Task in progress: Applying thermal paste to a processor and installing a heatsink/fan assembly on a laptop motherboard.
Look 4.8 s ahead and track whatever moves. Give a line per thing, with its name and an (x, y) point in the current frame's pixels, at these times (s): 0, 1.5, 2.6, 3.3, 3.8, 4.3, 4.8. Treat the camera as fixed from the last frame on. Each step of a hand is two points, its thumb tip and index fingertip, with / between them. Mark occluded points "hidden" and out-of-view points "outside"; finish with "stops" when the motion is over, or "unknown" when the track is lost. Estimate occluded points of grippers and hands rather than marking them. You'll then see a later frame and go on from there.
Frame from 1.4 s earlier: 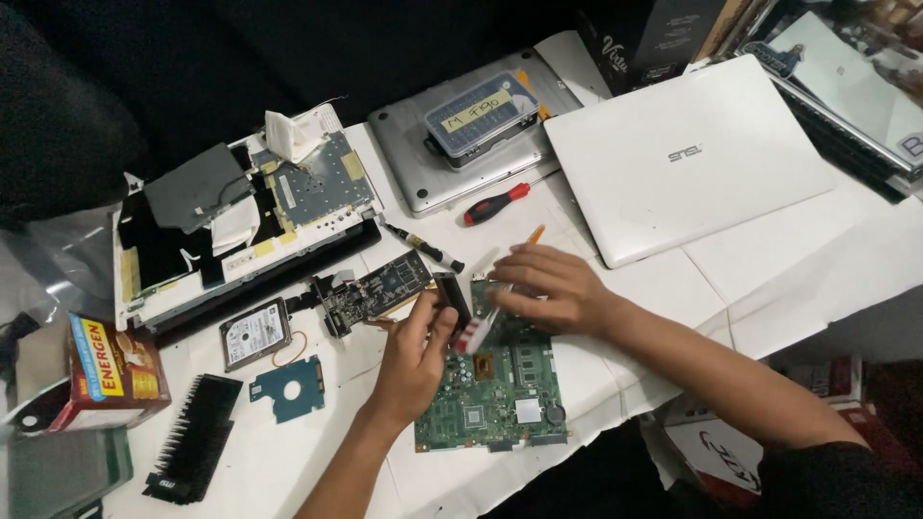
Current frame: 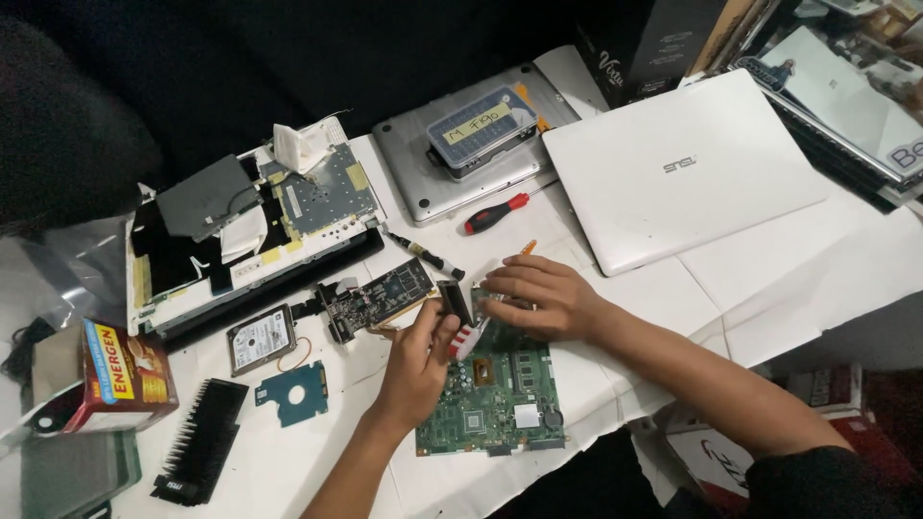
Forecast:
left hand: (453, 318)/(467, 328) (452, 316)/(464, 326) (464, 329)/(474, 320) (457, 339)/(468, 327) (466, 326)/(477, 325) (458, 316)/(474, 326) (467, 325)/(478, 333)

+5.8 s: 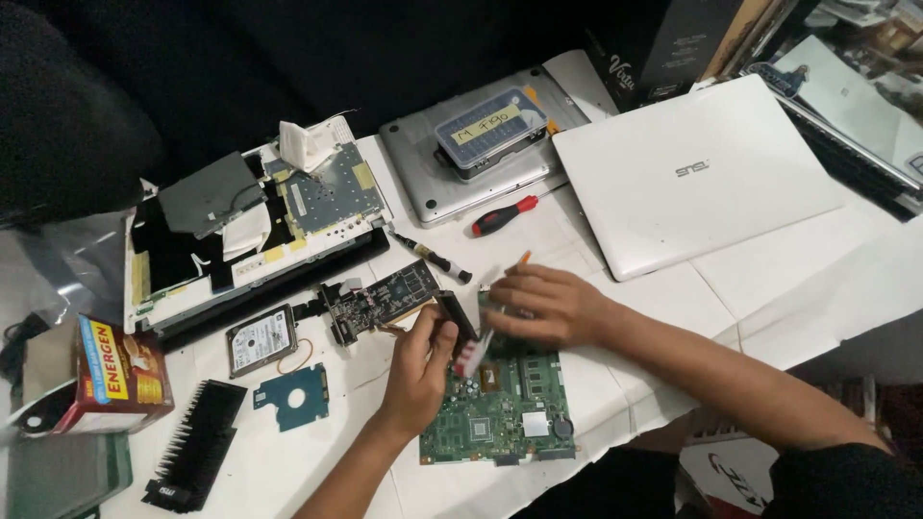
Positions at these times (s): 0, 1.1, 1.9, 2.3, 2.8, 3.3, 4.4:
black finned heatsink with copper pipe: (457, 316) (459, 309) (455, 302) (451, 308) (444, 287) (472, 298) (470, 297)
toothbrush with orange and white handle: (495, 314) (503, 288) (497, 314) (504, 324) (521, 321) (517, 324) (514, 312)
left hand: (455, 326)/(467, 328) (457, 315)/(472, 326) (457, 312)/(465, 318) (445, 318)/(457, 324) (445, 301)/(462, 308) (468, 303)/(473, 308) (468, 309)/(471, 310)
right hand: (493, 318)/(485, 313) (513, 285)/(496, 279) (505, 313)/(484, 310) (502, 322)/(489, 317) (512, 315)/(510, 316) (512, 318)/(508, 312) (512, 315)/(506, 307)

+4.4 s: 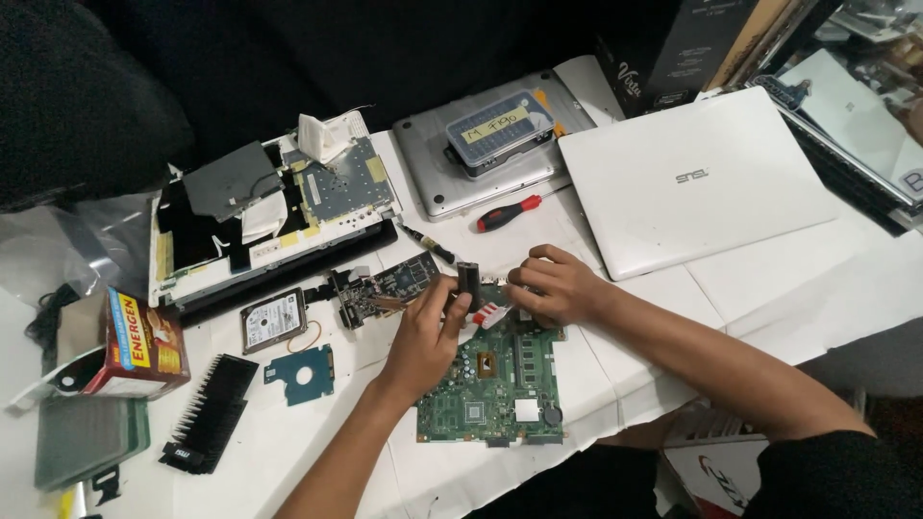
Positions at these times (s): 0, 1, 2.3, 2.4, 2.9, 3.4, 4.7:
toothbrush with orange and white handle: (511, 303) (506, 304) (513, 282) (515, 293) (502, 308) (510, 300) (496, 308)
left hand: (466, 296)/(469, 298) (469, 309)/(479, 318) (464, 307)/(480, 294) (465, 306)/(480, 294) (464, 306)/(476, 317) stops
right hand: (508, 305)/(502, 298) (500, 307)/(487, 304) (519, 290)/(499, 277) (520, 296)/(500, 284) (508, 309)/(489, 301) (514, 300)/(498, 294) (502, 304)/(487, 298)

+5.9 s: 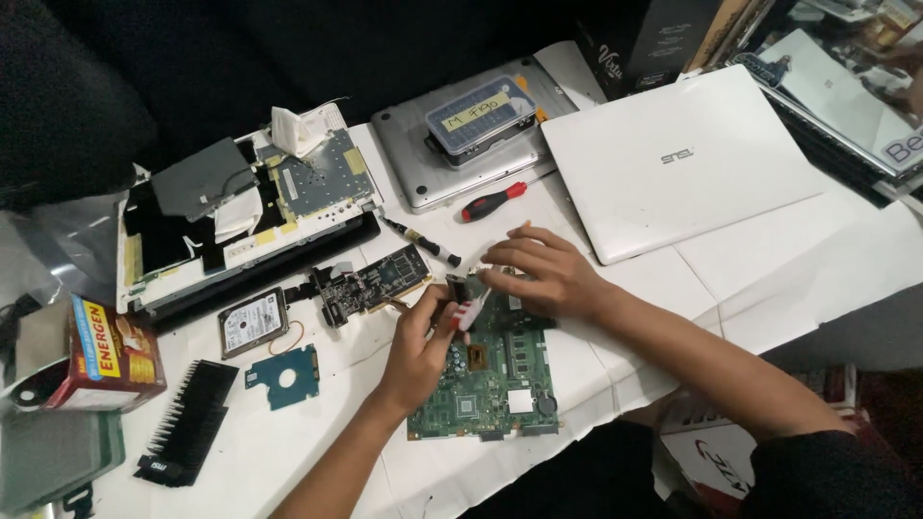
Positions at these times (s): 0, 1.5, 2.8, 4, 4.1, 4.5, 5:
toothbrush with orange and white handle: (489, 285) (495, 275) (517, 234) (503, 258) (499, 289) (490, 279) (500, 292)
left hand: (455, 304)/(469, 315) (450, 300)/(469, 308) (453, 298)/(470, 301) (443, 297)/(460, 301) (443, 296)/(461, 303) (444, 297)/(462, 305) (435, 294)/(455, 301)
right hand: (492, 285)/(480, 277) (495, 270)/(483, 265) (511, 236)/(505, 238) (505, 258)/(489, 259) (502, 272)/(489, 272) (489, 276)/(480, 272) (501, 279)/(486, 278)

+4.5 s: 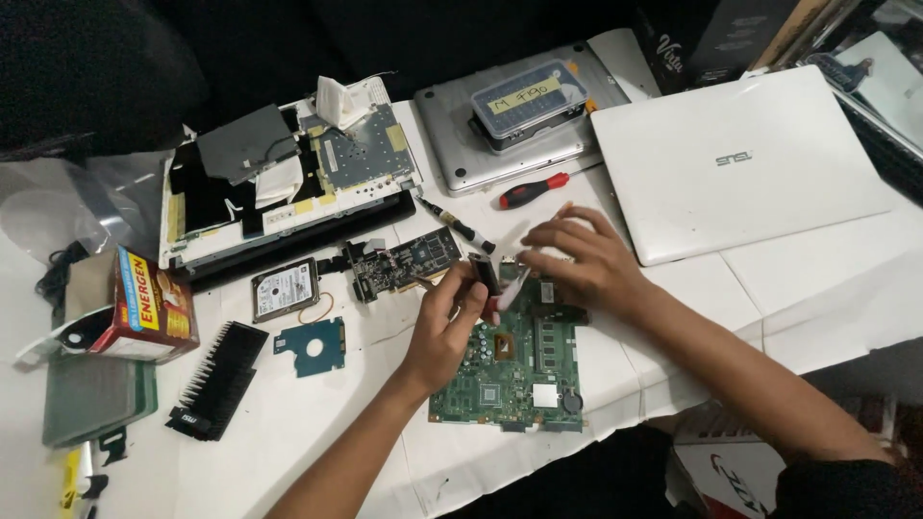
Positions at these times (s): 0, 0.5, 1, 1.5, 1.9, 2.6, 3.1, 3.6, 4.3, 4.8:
black finned heatsink with copper pipe: (485, 275) (478, 277) (470, 278) (491, 282) (486, 278) (492, 290) (490, 290) (498, 290) (491, 288) (488, 275)
toothbrush with orange and white handle: (526, 270) (536, 283) (535, 247) (525, 291) (533, 264) (552, 236) (534, 273) (558, 241) (551, 256) (531, 265)
left hand: (481, 283)/(498, 293) (472, 279)/(491, 289) (465, 276)/(485, 288) (485, 285)/(500, 296) (483, 290)/(499, 299) (490, 292)/(503, 303) (502, 291)/(514, 303) (494, 290)/(503, 304) (490, 288)/(503, 301) (484, 284)/(500, 297)
right hand: (526, 266)/(517, 261) (538, 270)/(522, 268) (532, 258)/(522, 254) (528, 275)/(516, 272) (526, 263)/(521, 257) (548, 241)/(537, 241) (539, 262)/(531, 259) (550, 238)/(546, 241) (546, 251)/(537, 247) (538, 259)/(517, 257)

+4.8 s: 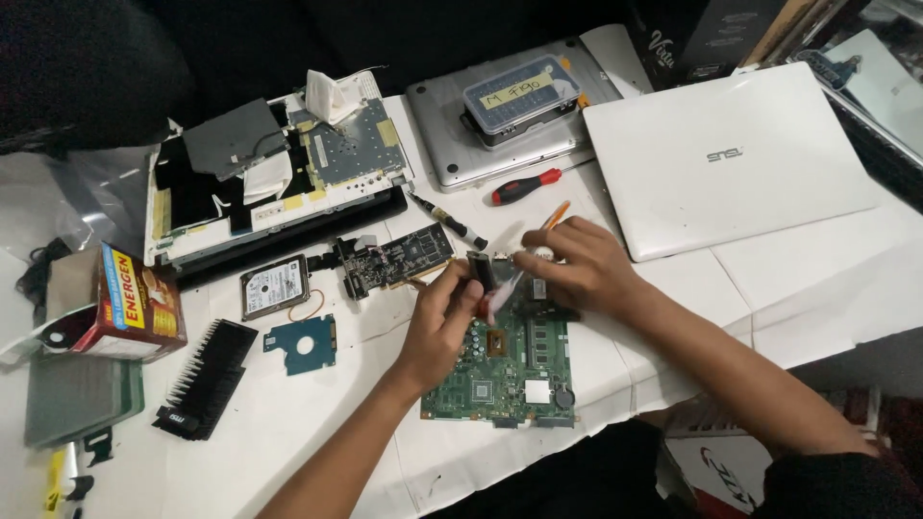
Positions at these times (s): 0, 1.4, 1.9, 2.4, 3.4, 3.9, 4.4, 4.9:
toothbrush with orange and white handle: (525, 264) (530, 243) (522, 273) (535, 242) (536, 247) (529, 269) (547, 228) (529, 273)
right hand: (532, 257)/(511, 256) (535, 248)/(514, 246) (531, 264)/(511, 265) (535, 247)/(519, 244) (543, 250)/(521, 248) (541, 257)/(519, 258) (550, 235)/(531, 233) (539, 259)/(521, 260)

